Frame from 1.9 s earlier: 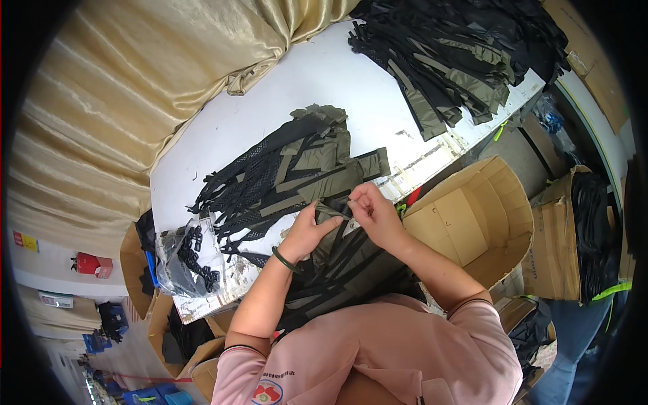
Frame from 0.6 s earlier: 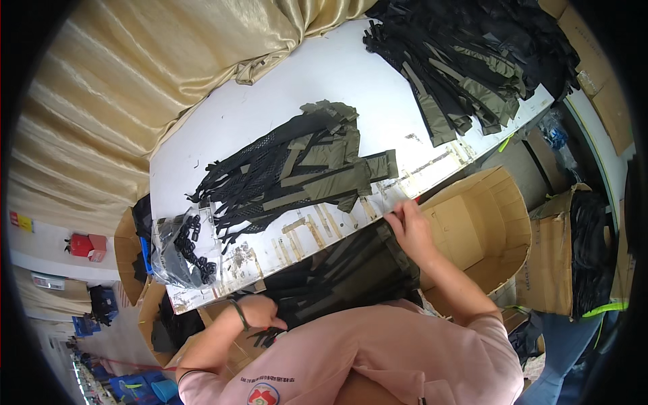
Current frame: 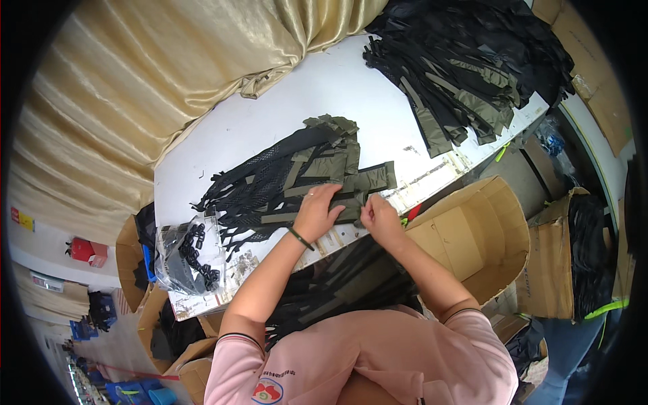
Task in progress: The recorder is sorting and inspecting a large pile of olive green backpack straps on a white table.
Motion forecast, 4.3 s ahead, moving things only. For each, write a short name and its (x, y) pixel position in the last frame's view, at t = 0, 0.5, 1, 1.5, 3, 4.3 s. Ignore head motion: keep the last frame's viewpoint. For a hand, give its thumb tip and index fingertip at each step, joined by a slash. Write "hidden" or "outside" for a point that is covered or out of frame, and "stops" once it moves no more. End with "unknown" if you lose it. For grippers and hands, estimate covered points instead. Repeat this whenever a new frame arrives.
olive green strap with black mesh: (309, 214) (338, 229) (337, 249) (336, 268) (356, 248) (336, 280)
left hand: (343, 207)/(340, 188) (358, 217)/(354, 212) (357, 229)/(350, 226) (359, 236)/(354, 230) (346, 277)/(342, 273) (300, 289)/(306, 277)
right hand: (365, 212)/(371, 212) (368, 214)/(375, 200) (363, 215)/(368, 204) (364, 221)/(362, 222) (394, 210)/(396, 206) (412, 277)/(398, 277)

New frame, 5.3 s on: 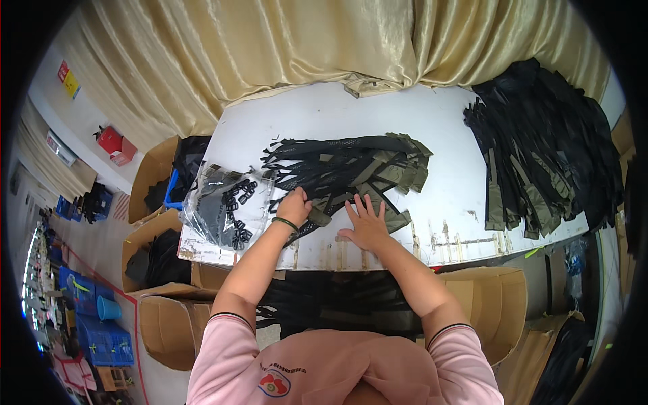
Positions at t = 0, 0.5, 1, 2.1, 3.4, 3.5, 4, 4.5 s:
olive green strap with black mesh: (314, 212) (318, 208) (346, 245) (386, 255) (372, 266) (369, 266) (366, 262) (387, 260)
left hand: (311, 206)/(304, 199) (318, 224)/(308, 198) (295, 200)/(292, 185) (393, 247)/(389, 239) (382, 243)/(389, 239) (382, 242)/(389, 239) (389, 243)/(386, 251) (380, 280)/(377, 276)
right hand: (341, 232)/(350, 203) (322, 218)/(332, 214) (379, 244)/(387, 234) (415, 244)/(423, 230) (395, 265)/(388, 256) (398, 261)/(393, 255) (411, 250)/(416, 242) (414, 254)/(415, 252)

